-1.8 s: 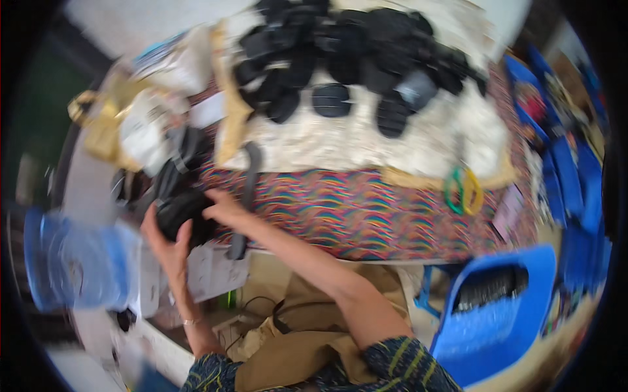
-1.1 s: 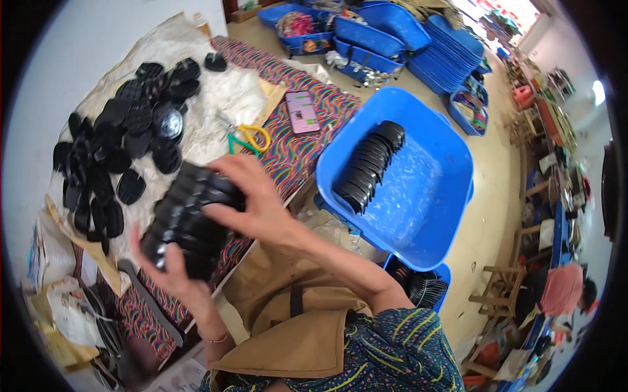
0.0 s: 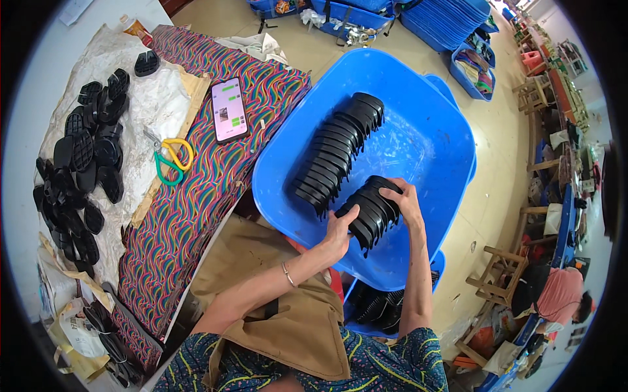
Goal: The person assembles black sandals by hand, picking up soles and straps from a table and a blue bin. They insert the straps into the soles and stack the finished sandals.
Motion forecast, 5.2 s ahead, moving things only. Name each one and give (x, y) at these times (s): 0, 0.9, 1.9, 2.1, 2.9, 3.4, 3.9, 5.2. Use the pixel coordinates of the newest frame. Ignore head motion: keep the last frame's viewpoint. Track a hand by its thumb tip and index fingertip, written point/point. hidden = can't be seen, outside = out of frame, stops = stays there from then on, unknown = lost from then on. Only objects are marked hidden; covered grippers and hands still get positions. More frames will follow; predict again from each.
stack of black heel soles: (371, 211) (355, 209) (353, 209) (355, 207) (353, 209) (345, 206) stops
black heel sole with wrapped edge: hidden hidden (379, 163) (376, 162) (377, 171) (378, 170) (366, 181) (359, 182)
left hand: (358, 206)/(350, 204) (342, 209)/(349, 210) (334, 208)/(344, 207) (335, 206)/(344, 207) (358, 235)/(340, 223) (365, 235)/(375, 199) stops
right hand: (383, 192)/(384, 182) (366, 185)/(364, 178) (378, 176)/(381, 170) (372, 173)/(387, 155) (388, 174)/(386, 171) (390, 173)/(385, 165) (380, 173)/(371, 171) (371, 180)/(365, 179)

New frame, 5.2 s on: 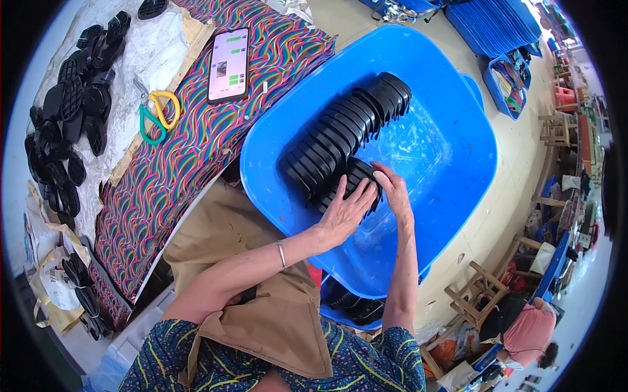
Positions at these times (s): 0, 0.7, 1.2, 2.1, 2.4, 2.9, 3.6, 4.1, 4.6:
stack of black heel soles: (348, 191) (351, 200) (352, 202) (342, 203) stops
dark grey curved strip: hidden hidden hidden hidden hidden hidden (119, 262) (122, 254) (127, 250)
left hand: (355, 229)/(375, 194) (356, 192)/(360, 162) (351, 187)/(365, 160) (115, 243)/(105, 235) (122, 244)/(111, 240) (120, 246)/(114, 243) (102, 261)/(105, 255) (105, 259)/(108, 251) (99, 268)/(100, 260)
right hand: (378, 172)/(372, 168) (375, 172)/(366, 168) (379, 169)/(391, 154) (396, 171)/(400, 160) (413, 170)/(419, 159) (214, 200)/(202, 194) (167, 197)/(151, 195) (133, 235)/(128, 229) (127, 247)/(126, 244)

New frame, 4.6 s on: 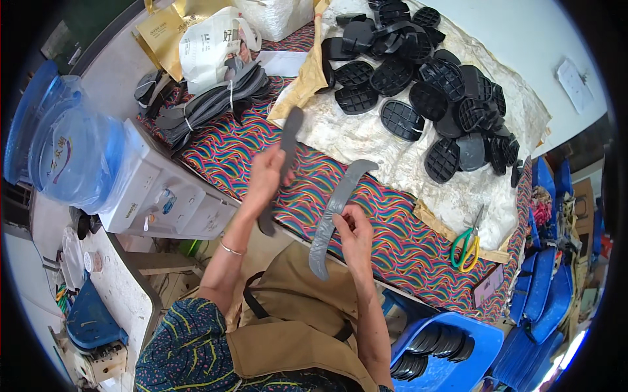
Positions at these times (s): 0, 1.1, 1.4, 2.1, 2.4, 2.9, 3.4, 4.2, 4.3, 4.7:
dark grey curved strip: (281, 169) (283, 153) stops
dark grey curved strip: (333, 214) (385, 240) (376, 252) (397, 248) (399, 251) (399, 267) (388, 270) (338, 236) (335, 234) (334, 233)
green and yellow scissors: (468, 243) (468, 243) (468, 243) (423, 307) (410, 291) (405, 292) (407, 286) (453, 261) (459, 241) (452, 232)
left hand: (283, 152)/(291, 151) (388, 220)/(402, 231) (383, 218)/(395, 233) (401, 249)/(407, 241) (399, 257)/(412, 241) (402, 273)/(416, 256) (395, 268)/(406, 248) (353, 211)/(359, 203) (350, 212)/(357, 205) (348, 202)/(355, 197)
right hand: (338, 216)/(340, 213) (395, 257)/(392, 259) (448, 253)/(458, 248) (404, 306)/(427, 286) (395, 298)/(426, 282) (390, 296)/(421, 284) (390, 286)/(404, 271) (441, 262)/(458, 256) (446, 247)/(465, 244) (447, 229)/(455, 229)

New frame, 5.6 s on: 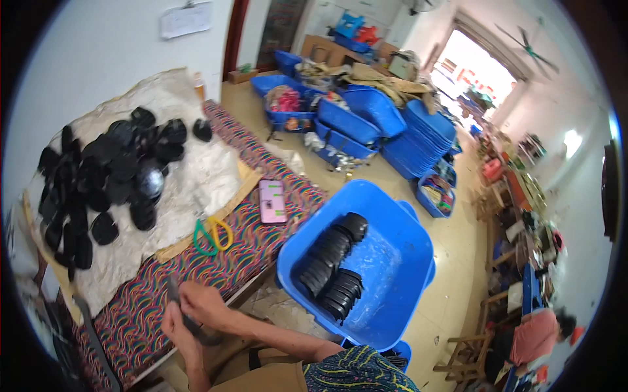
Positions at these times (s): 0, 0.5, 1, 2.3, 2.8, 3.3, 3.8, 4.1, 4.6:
dark grey curved strip: (188, 318) (183, 310) (97, 341) (292, 271) (225, 295) (225, 297) (220, 299) (189, 282) (241, 250)
clear backing film: hidden (183, 298) (267, 336) hidden hidden hidden hidden hidden hidden
black gridded heel sole: hidden (93, 175) (93, 175) (93, 175) (93, 175) (93, 176) (115, 223) (145, 241) (206, 244)
black gridded heel sole: (102, 197) (102, 197) (102, 197) (102, 197) (102, 197) (93, 202) (111, 250) (135, 265) (118, 254)
left hand: (171, 305)/(180, 304) (158, 289)/(165, 282) (66, 335)/(66, 326) (224, 341)/(227, 337) (114, 199)/(91, 188) (106, 208)/(90, 188) (124, 257)/(104, 233) (147, 277)/(134, 246) (124, 285)/(129, 260)
right hand: (182, 299)/(184, 294) (195, 304)/(197, 303) (296, 319)/(296, 319) (302, 222)/(290, 233) (216, 279)/(220, 292) (216, 282)/(220, 293) (210, 279)/(211, 290) (182, 258)/(176, 265) (233, 243)/(230, 250)

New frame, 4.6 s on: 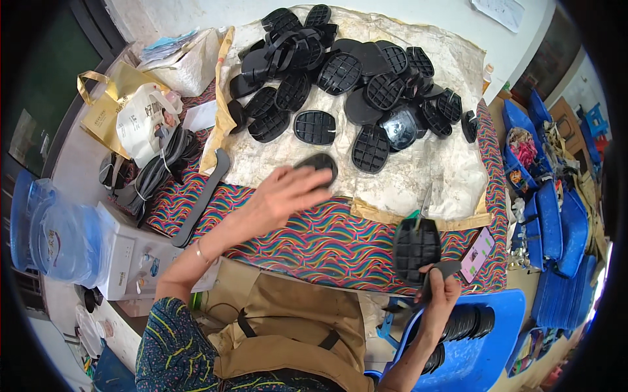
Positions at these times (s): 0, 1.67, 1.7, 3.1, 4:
dark grey curved strip: (432, 280) (369, 260) stops
black gridded heel sole: (416, 251) (321, 259) (322, 260) (342, 262) (340, 254)
black gridded heel sole: (317, 171) (320, 152) stops
left hand: (295, 201)/(327, 190) (327, 253)/(333, 240) (328, 254)/(335, 241) (345, 253)/(352, 247) (342, 240)/(347, 233)
right hand: (433, 269)/(424, 270) (369, 257)/(363, 259) (367, 256)/(362, 259) (367, 255)/(364, 238) (365, 282)/(361, 277)

